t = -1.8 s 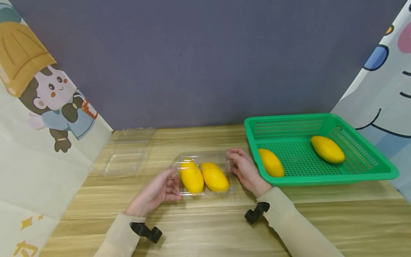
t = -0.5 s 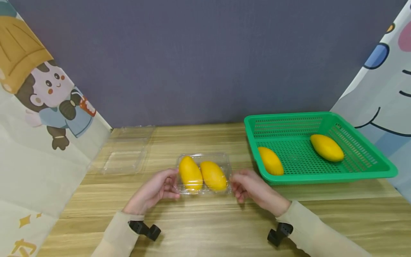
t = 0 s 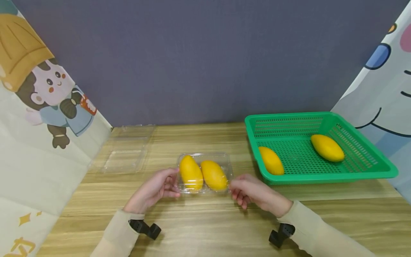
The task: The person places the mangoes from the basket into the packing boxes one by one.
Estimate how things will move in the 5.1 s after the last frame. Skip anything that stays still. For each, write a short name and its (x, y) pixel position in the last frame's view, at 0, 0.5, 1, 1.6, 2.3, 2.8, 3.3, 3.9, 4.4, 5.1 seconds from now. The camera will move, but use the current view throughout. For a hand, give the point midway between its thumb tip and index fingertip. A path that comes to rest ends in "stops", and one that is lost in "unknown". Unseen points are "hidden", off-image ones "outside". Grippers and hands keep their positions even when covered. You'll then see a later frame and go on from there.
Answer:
clear plastic box with two mangoes: (204, 173) (204, 173) (204, 172) (205, 171) (205, 171) (205, 168) (203, 164) (202, 163) (202, 162) (202, 158)
left hand: (180, 177) (179, 179) (178, 186) (180, 184) (180, 184) (180, 181) (180, 176) (176, 168) (201, 167) (207, 165)
right hand: (232, 194) (233, 194) (233, 192) (233, 191) (233, 191) (232, 188) (230, 183) (228, 181) stops

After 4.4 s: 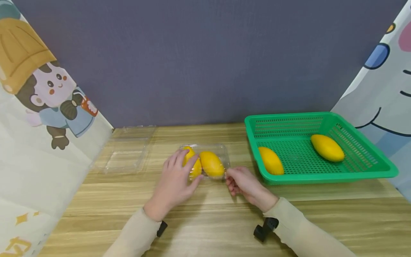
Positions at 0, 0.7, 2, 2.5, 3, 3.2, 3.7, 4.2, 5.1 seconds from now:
clear plastic box with two mangoes: (202, 162) (202, 159) (200, 145) (200, 139) (200, 135) (200, 135) (200, 133) (200, 132) hidden
left hand: (201, 167) (207, 165) (204, 149) (204, 142) (204, 137) (204, 136) stops
right hand: (228, 180) (227, 180) (248, 172) (260, 159) (275, 145) (279, 142) (297, 125) (303, 117) (312, 121)

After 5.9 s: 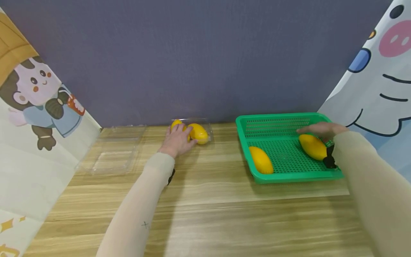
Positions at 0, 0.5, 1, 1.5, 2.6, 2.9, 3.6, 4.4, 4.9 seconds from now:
yellow mango: (313, 146) (309, 146) (306, 145) (298, 135) (293, 120) (295, 121) (297, 129) (290, 129) (291, 130)

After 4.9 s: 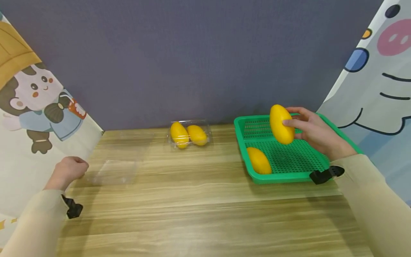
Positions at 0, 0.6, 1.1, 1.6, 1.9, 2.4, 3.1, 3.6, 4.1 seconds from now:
open clear plastic clamshell box: (121, 158) (126, 165) (127, 167) (137, 174) (140, 177) (144, 182) (152, 184) (165, 186) (177, 186)
yellow mango: (282, 124) (281, 125) (282, 126) (281, 127) (281, 127) (278, 127) (278, 129) (278, 129) (275, 131)
right hand: (287, 115) (287, 116) (287, 117) (286, 118) (286, 118) (283, 118) (282, 119) (282, 120) (278, 122)

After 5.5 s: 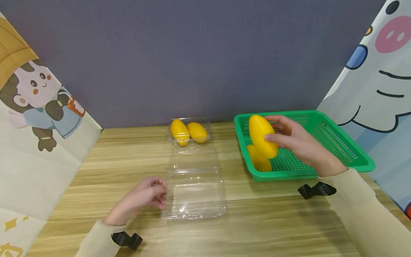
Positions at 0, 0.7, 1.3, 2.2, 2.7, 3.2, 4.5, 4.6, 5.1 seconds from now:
open clear plastic clamshell box: (196, 182) (205, 181) (207, 180) stops
yellow mango: (263, 136) (250, 143) (240, 149) (226, 160) (216, 171) (210, 180) (203, 196) (202, 197) (198, 196)
left hand: (168, 191) (178, 188) (180, 189) stops
right hand: (268, 127) (252, 135) (241, 141) (225, 153) (214, 163) (207, 173) (197, 191) (196, 192) (191, 191)

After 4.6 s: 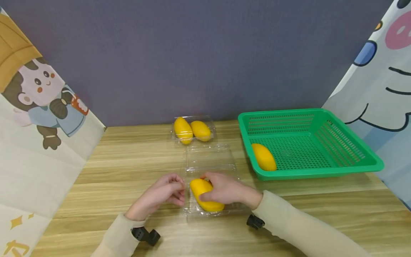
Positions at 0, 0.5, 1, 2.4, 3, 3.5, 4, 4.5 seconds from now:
right hand: (200, 191) (195, 190) (196, 189) (201, 168) (207, 160) (220, 145) (233, 133) (247, 124)

